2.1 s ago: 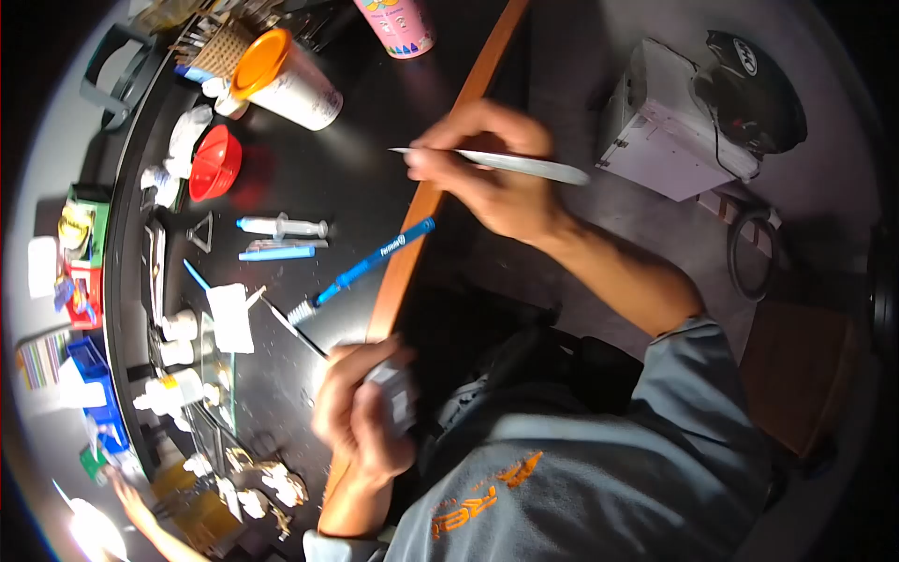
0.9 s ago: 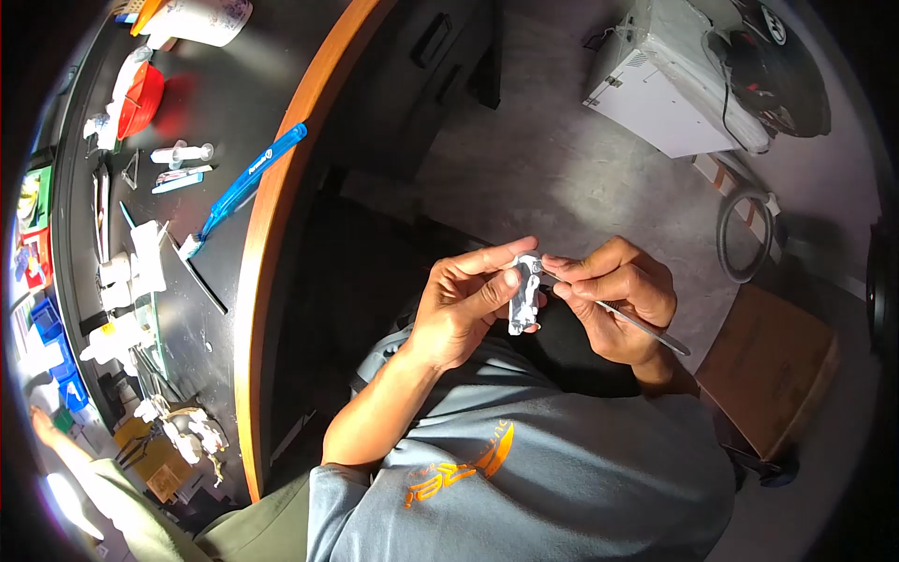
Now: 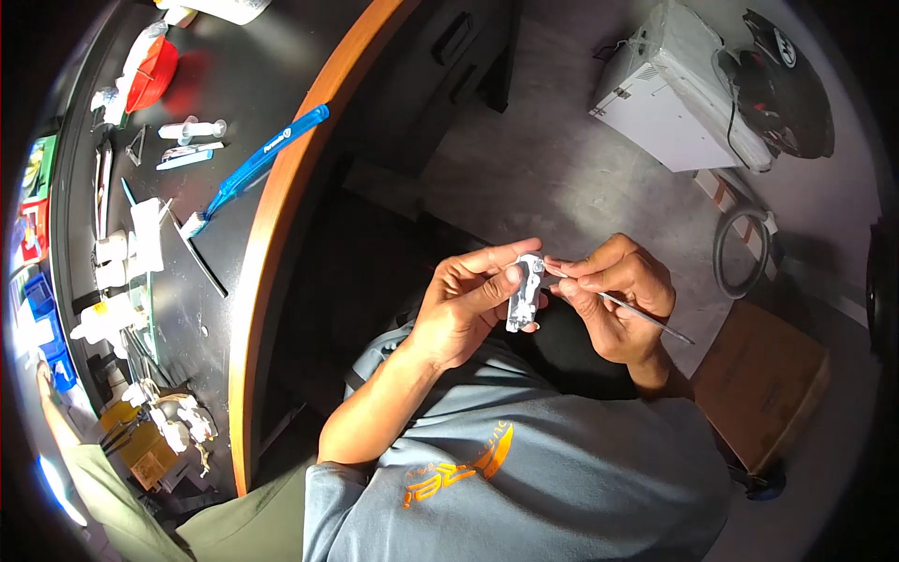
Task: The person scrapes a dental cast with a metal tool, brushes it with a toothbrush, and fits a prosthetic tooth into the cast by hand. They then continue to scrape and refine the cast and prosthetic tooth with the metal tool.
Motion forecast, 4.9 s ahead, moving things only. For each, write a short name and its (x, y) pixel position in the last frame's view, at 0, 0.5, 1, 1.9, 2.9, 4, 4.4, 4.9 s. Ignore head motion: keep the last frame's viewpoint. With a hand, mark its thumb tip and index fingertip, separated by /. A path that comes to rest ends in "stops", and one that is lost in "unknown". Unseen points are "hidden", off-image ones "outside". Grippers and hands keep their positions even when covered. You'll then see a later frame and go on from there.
flat-handled metal scalpel: (621, 303) (621, 304) (621, 295) (619, 287) stops

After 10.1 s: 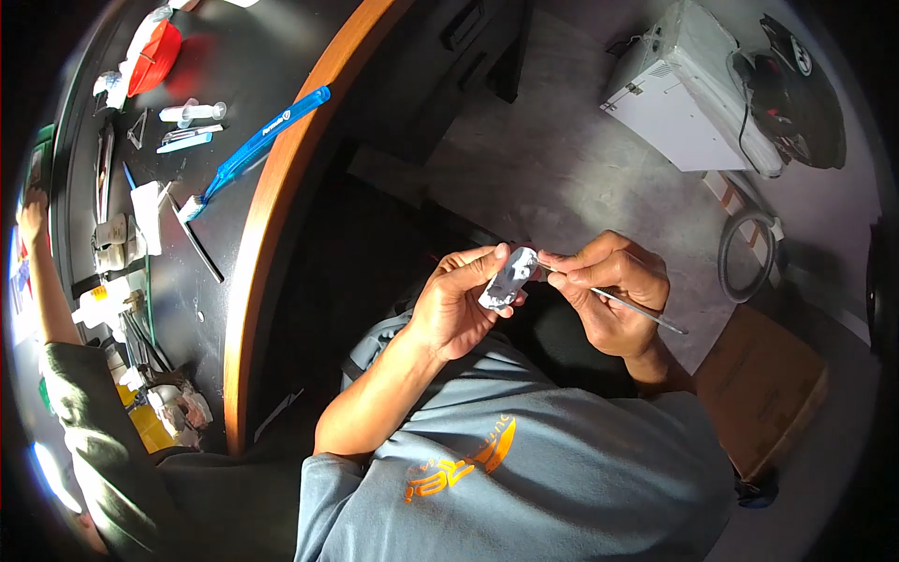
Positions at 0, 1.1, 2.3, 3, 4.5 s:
left hand: (492, 240)/(523, 253) (491, 246)/(528, 252) (497, 250)/(531, 250) (505, 251)/(533, 244) (510, 255)/(535, 239)

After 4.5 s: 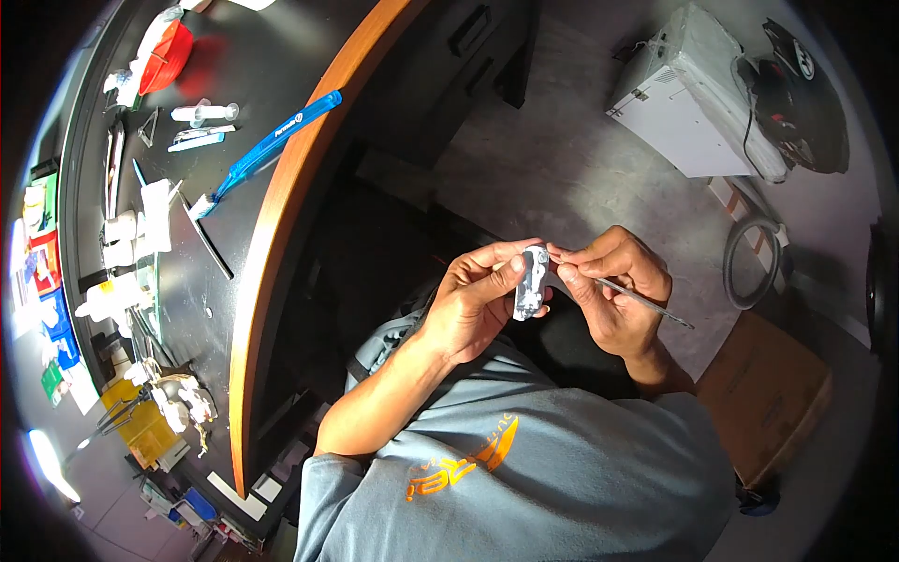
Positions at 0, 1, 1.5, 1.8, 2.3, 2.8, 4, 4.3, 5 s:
left hand: (515, 257)/(540, 242) (513, 263)/(537, 246) (511, 258)/(537, 242) (519, 261)/(538, 240) (523, 265)/(540, 241) (523, 272)/(536, 242) (524, 275)/(537, 244) (518, 272)/(539, 244) (515, 269)/(536, 240)

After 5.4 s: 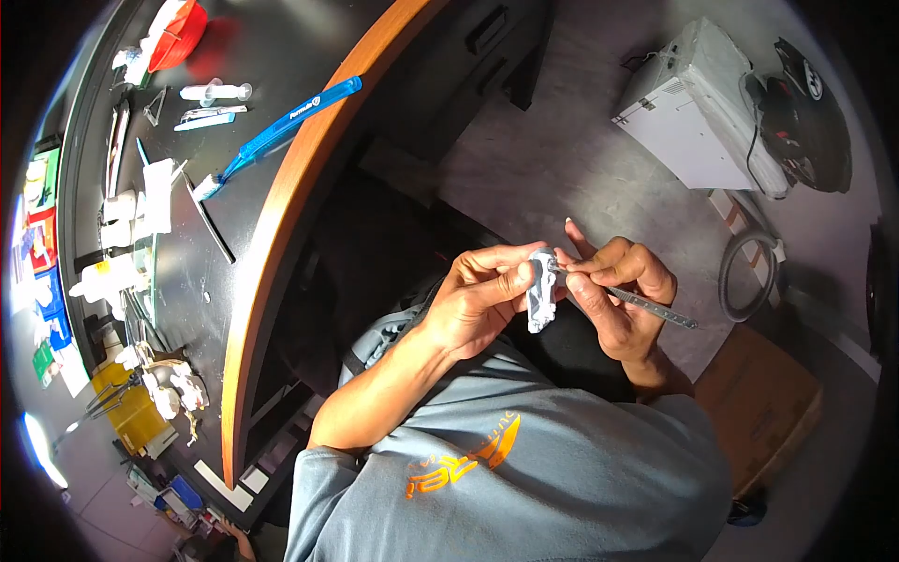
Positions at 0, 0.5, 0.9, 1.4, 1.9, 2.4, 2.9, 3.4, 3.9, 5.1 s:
small grey-white dental cast: (541, 291) (539, 292) (536, 293) (535, 294) (534, 294) (530, 293) (531, 291) (529, 296) (539, 283) (314, 311)
flat-handled metal scalpel: (627, 296) (626, 299) (624, 301) (623, 301) (622, 302) (622, 302) (623, 299) (623, 297) (625, 299) (324, 32)
left hand: (523, 266)/(544, 243) (520, 268)/(543, 247) (519, 267)/(545, 249) (519, 267)/(545, 249) (517, 268)/(545, 249) (517, 265)/(545, 252) (514, 262)/(545, 251) (511, 268)/(541, 252) (524, 256)/(544, 238) (294, 315)/(304, 286)
right hand: (575, 273)/(595, 278) (574, 275)/(592, 282) (573, 279)/(590, 285) (572, 281)/(588, 285) (571, 281)/(589, 288) (569, 283)/(588, 287) (571, 281)/(590, 285) (571, 280)/(591, 280) (570, 276)/(592, 277) (268, 60)/(253, 48)

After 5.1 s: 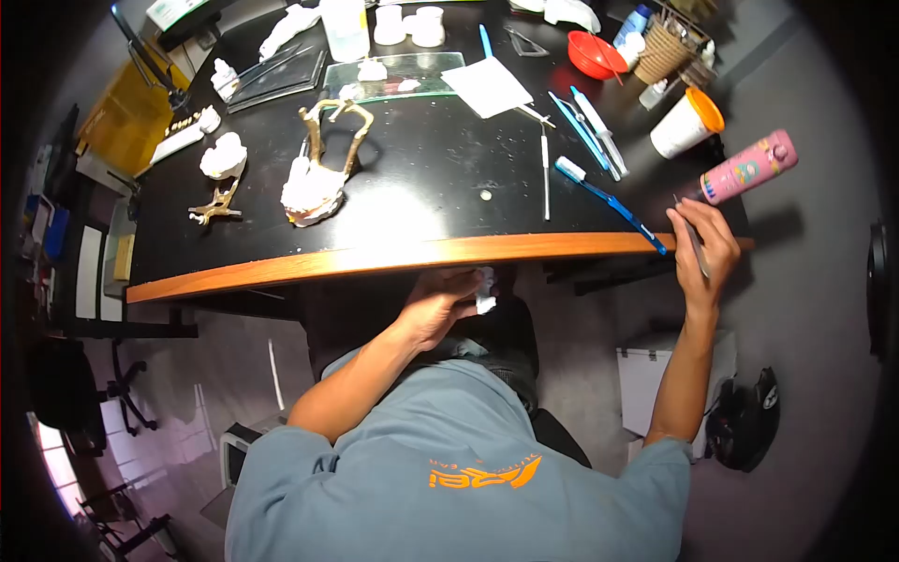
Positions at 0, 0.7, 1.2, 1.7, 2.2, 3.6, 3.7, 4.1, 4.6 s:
small grey-white dental cast: (485, 289) (457, 291) (451, 294) (459, 294) (540, 316) (567, 332) (567, 330) stops
flat-handled metal scalpel: (694, 239) (643, 186) stops
blue toothbrush: (614, 204) (614, 204) (611, 201) (625, 184) (622, 321) (601, 331) (608, 332) (598, 327) (608, 328)
left hand: (479, 277)/(488, 267) (446, 273)/(453, 263) (441, 276)/(448, 265) (450, 288)/(461, 273) (538, 314)/(549, 289) (570, 327)/(577, 307) (567, 329)/(574, 310) (567, 327)/(574, 304) (563, 323)/(569, 300)
right hand: (676, 213)/(683, 206) (658, 174)/(645, 152) (619, 212)/(627, 199) (634, 199)/(633, 199) (623, 317)/(622, 322) (622, 317)/(618, 338) stops

